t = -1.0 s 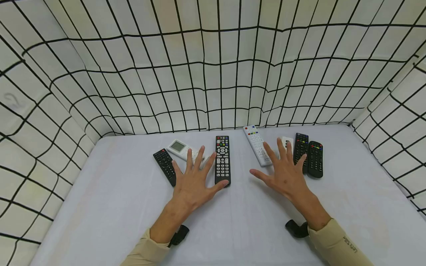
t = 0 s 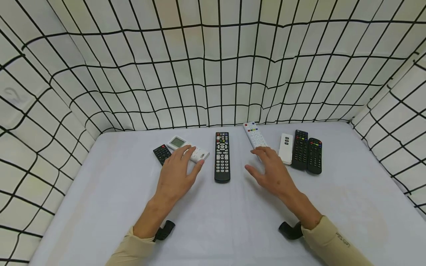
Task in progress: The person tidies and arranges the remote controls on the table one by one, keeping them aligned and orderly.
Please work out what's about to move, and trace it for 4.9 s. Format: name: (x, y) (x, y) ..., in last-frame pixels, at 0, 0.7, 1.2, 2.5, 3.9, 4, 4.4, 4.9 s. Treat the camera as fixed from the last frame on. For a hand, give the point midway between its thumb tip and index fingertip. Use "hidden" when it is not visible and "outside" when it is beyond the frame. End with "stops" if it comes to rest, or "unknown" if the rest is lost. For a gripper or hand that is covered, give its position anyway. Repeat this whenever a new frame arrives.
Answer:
black remote with small dark buttons: (163, 157) (163, 157) (163, 157) (163, 157) (171, 163) stops
left hand: (191, 154) (168, 151) (158, 151) (151, 152) (153, 154) stops
right hand: (240, 160) (226, 167) (214, 171) (194, 174) (179, 176) stops

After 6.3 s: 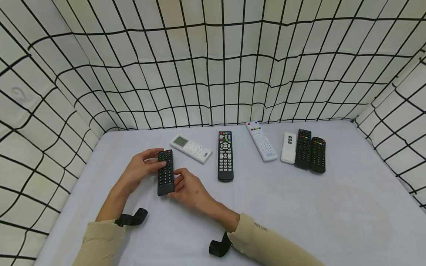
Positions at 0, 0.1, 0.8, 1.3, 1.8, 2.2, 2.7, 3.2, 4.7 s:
black remote with small dark buttons: (166, 172) (165, 172) (160, 176) stops
left hand: (157, 156) (157, 156) (156, 159) (155, 160) (155, 161) (155, 161) (155, 159) (157, 150) (163, 143)
right hand: (163, 184) (162, 185) (157, 188) (155, 189) (155, 189) (155, 189) (157, 187) (167, 177) (194, 158)

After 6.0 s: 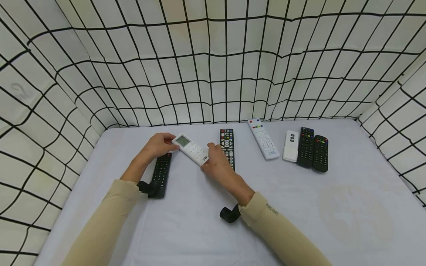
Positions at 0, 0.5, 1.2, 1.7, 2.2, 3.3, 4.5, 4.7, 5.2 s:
white remote with LCD screen: (191, 149) (191, 150) (189, 153) (188, 158) (187, 161) (187, 170) stops
left hand: (169, 143) (169, 140) (171, 140) (173, 143) (177, 145) (179, 153) stops
right hand: (197, 156) (197, 156) (189, 163) (186, 169) (184, 172) (182, 180) stops

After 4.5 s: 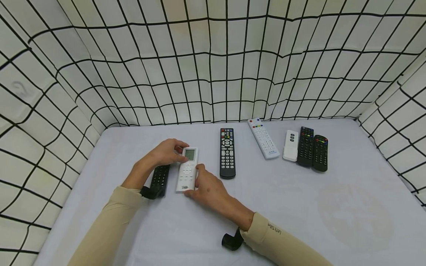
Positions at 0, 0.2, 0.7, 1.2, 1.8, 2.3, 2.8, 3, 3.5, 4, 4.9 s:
left hand: (180, 153) (180, 153) (180, 152) (189, 140) (201, 139) (208, 139) (210, 138) (211, 138) stops
right hand: (183, 179) (183, 179) (184, 177) (196, 166) (213, 163) (219, 164) (221, 167) (222, 167) (222, 168) stops

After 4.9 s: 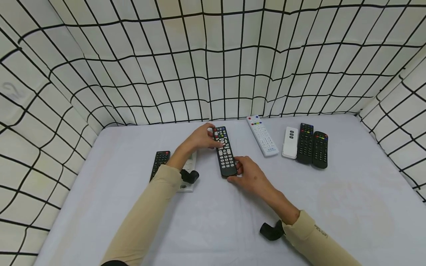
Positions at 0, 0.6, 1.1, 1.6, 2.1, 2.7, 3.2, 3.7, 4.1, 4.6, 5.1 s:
long black remote with white buttons: (224, 151) (225, 153) (222, 157) (219, 162) (215, 167) (213, 170) (213, 171) (213, 171) (213, 172) (217, 176) (217, 176)
left hand: (211, 136) (210, 137) (209, 140) (207, 143) (205, 147) (204, 150) (203, 150) (203, 149) (204, 149) (209, 136) (220, 134)
right hand: (223, 168) (224, 170) (220, 175) (216, 180) (211, 184) (210, 186) (210, 187) (210, 187) (210, 186) (224, 172) (242, 164)

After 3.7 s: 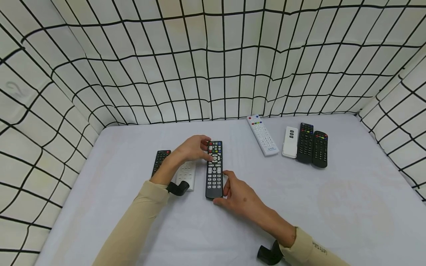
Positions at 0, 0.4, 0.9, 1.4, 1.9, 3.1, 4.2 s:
left hand: (204, 149) (204, 148) (209, 136) (220, 133) (231, 131) (238, 129) (244, 124)
right hand: (210, 186) (211, 185) (225, 172) (242, 163) (253, 157) (261, 156) (261, 157)

